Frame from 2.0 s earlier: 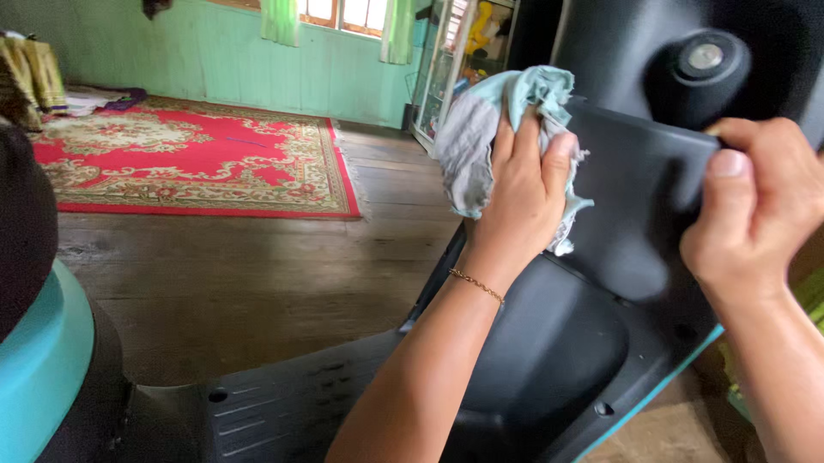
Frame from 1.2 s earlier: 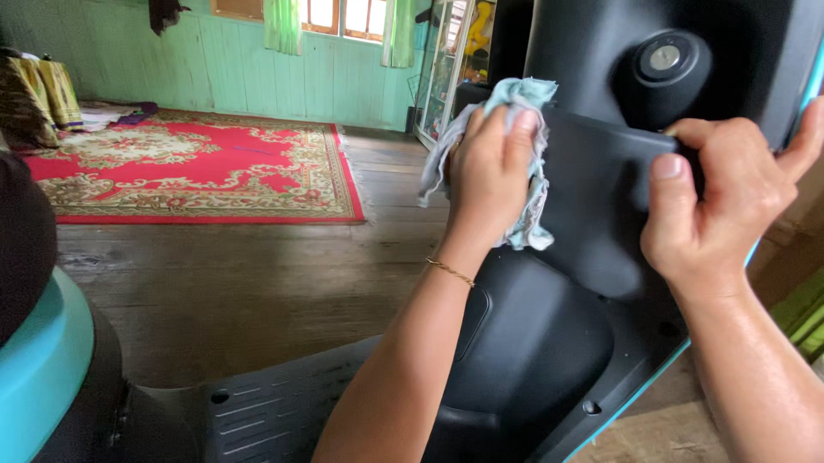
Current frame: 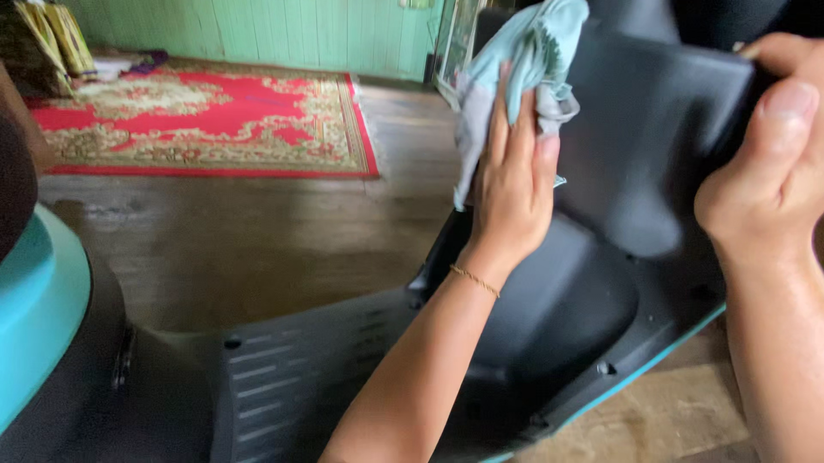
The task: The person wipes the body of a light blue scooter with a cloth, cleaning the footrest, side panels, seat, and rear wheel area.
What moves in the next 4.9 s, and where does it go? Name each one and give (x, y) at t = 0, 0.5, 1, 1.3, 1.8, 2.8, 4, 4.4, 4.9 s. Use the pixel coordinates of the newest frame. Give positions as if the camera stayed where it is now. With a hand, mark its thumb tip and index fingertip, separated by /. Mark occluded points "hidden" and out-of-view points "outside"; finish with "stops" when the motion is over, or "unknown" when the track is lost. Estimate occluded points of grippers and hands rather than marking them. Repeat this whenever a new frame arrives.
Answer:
light blue and gray cloth: (518, 71) (379, 69) (431, 58) (484, 177) (442, 285) (536, 286) (639, 301) (504, 345) (603, 252)
left hand: (548, 137)/(527, 88) outside/(506, 20) (480, 79)/(477, 68) (514, 192)/(507, 187) (474, 305)/(465, 295) (561, 345)/(554, 339) (618, 297)/(608, 280) (509, 369)/(499, 351) (461, 280)/(456, 258)
right hand: (770, 103)/(742, 82) (645, 234)/(660, 181) (672, 178)/(737, 98) (676, 180)/(730, 113) (527, 362)/(514, 341) (614, 379)/(617, 369) (797, 287)/(792, 300) (575, 381)/(562, 348) (555, 279)/(556, 262)

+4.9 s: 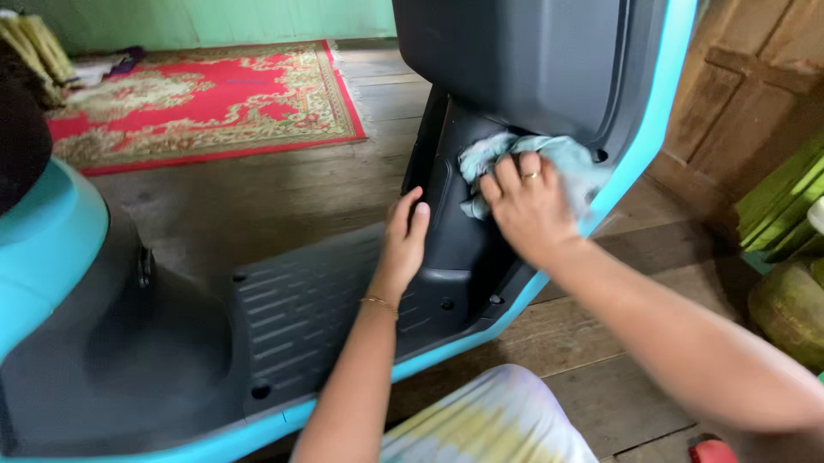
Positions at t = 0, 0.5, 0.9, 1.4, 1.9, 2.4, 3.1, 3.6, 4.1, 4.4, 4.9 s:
light blue and gray cloth: (530, 161) (470, 273) (567, 171) (502, 300) (520, 240) (486, 158) (397, 225) (441, 117) (370, 230) (309, 242) (273, 263)
left hand: (422, 209)/(419, 192) (426, 227)/(420, 211) (476, 229)/(478, 215) (478, 260)/(482, 255) (469, 263)/(486, 266) (438, 295)/(422, 271) (388, 311)/(372, 281) (399, 313)/(377, 281) (329, 306)/(317, 280) (305, 292)/(289, 268) (275, 295)/(259, 269)
right hand: (494, 191)/(492, 176) (443, 294)/(440, 277) (553, 210)/(564, 177) (500, 318)/(488, 312) (533, 245)/(562, 221) (476, 197)/(455, 174) (402, 244)/(403, 230) (423, 140)/(427, 111) (374, 219)/(377, 210) (331, 257)/(334, 243) (270, 319)/(268, 291)

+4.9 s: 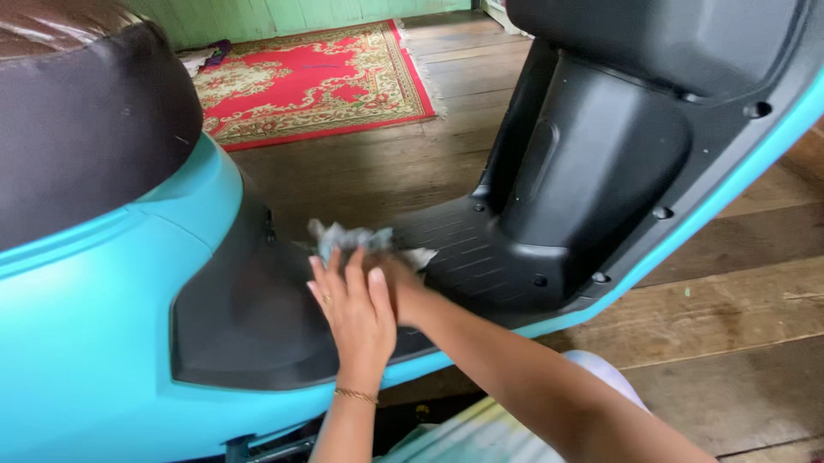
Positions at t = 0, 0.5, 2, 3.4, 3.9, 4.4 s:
light blue and gray cloth: (360, 244) (499, 265) (326, 336) outside outside outside
left hand: (377, 274)/(358, 249) (406, 320)/(382, 293) (268, 371)/(254, 348) outside outside outside
right hand: (360, 298)/(356, 272) (481, 312)/(479, 308) (304, 372)/(318, 354) outside outside (11, 348)/outside

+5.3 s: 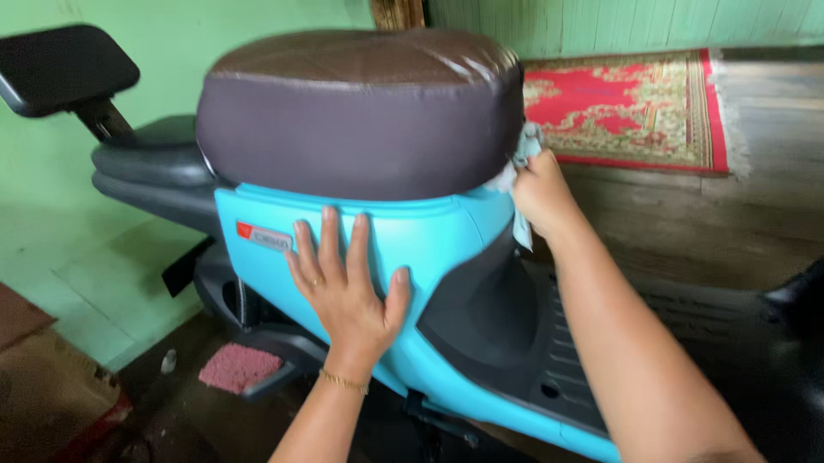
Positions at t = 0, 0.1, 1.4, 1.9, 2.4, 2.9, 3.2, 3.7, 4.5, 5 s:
light blue and gray cloth: (520, 167) (515, 175) (524, 258) (538, 247) (550, 294) (548, 271) (543, 269) (485, 386) (545, 379) (614, 378)
left hand: (404, 270)/(361, 221) (397, 270)/(361, 221) (400, 273)/(361, 222) (409, 270)/(366, 219) (407, 272)/(363, 222) (409, 272)/(364, 222) (406, 272)/(364, 220) (399, 271)/(362, 226) (466, 356)/(460, 303) (625, 414)/(583, 328)
right hand: (511, 163)/(494, 156) (506, 187)/(496, 175) (453, 292)/(454, 278) (516, 275)/(516, 292) (531, 298)/(542, 320) (552, 284)/(550, 270) (536, 261)/(536, 260) (487, 407)/(491, 378) (555, 412)/(556, 375) (619, 341)/(605, 316)

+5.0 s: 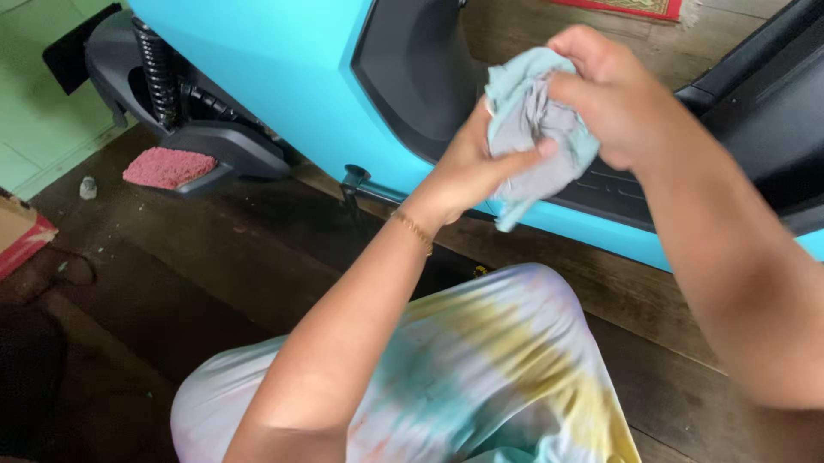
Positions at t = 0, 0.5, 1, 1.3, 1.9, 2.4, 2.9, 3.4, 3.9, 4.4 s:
light blue and gray cloth: (534, 126) (573, 131) (480, 160) (574, 177) (498, 84) (644, 95) (631, 95) (572, 138) (537, 109) (699, 148)
left hand: (535, 148)/(518, 79) (479, 81)/(468, 57) (483, 98)/(478, 68) (524, 147)/(522, 109) (543, 151)/(527, 98) (547, 165)/(524, 123) (535, 163)/(523, 125) (543, 151)/(520, 100) (542, 146)/(519, 97) (537, 148)/(517, 113)
right hand: (548, 87)/(540, 66) (570, 146)/(581, 63) (481, 169)/(481, 130) (582, 198)/(564, 160) (502, 89)/(496, 60) (639, 110)/(660, 94) (622, 101)/(629, 97) (580, 179)/(591, 160) (534, 145)/(540, 134) (631, 176)/(665, 159)

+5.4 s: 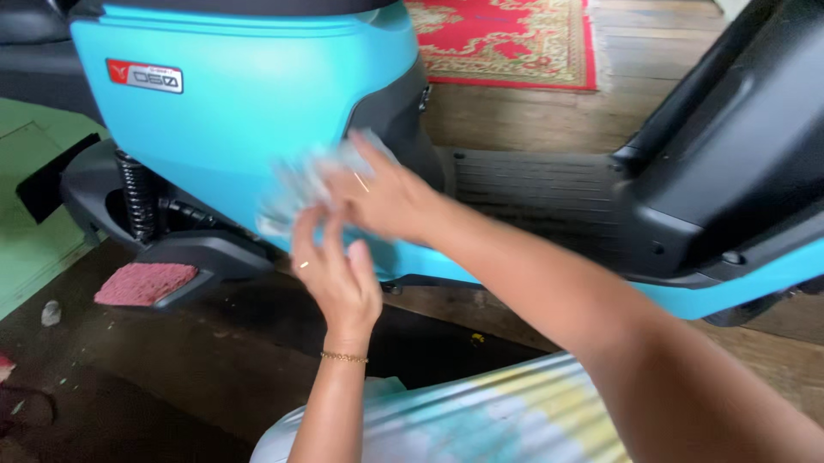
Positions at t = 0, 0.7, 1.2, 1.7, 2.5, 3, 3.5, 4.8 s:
light blue and gray cloth: (309, 190) (445, 266) (146, 81) (239, 198) (309, 111) (115, 52) (154, 94) (376, 101)
left hand: (357, 238)/(338, 210) (309, 238)/(285, 214) (207, 217)/(148, 180) (343, 225)/(294, 184) (348, 137)/(295, 89) (215, 86)/(150, 59) (199, 125)/(139, 101) (374, 120)/(369, 89)
right hand: (339, 200)/(319, 174) (462, 283)/(426, 273) (198, 165)/(161, 118) (258, 172)/(229, 154) outside outside outside outside

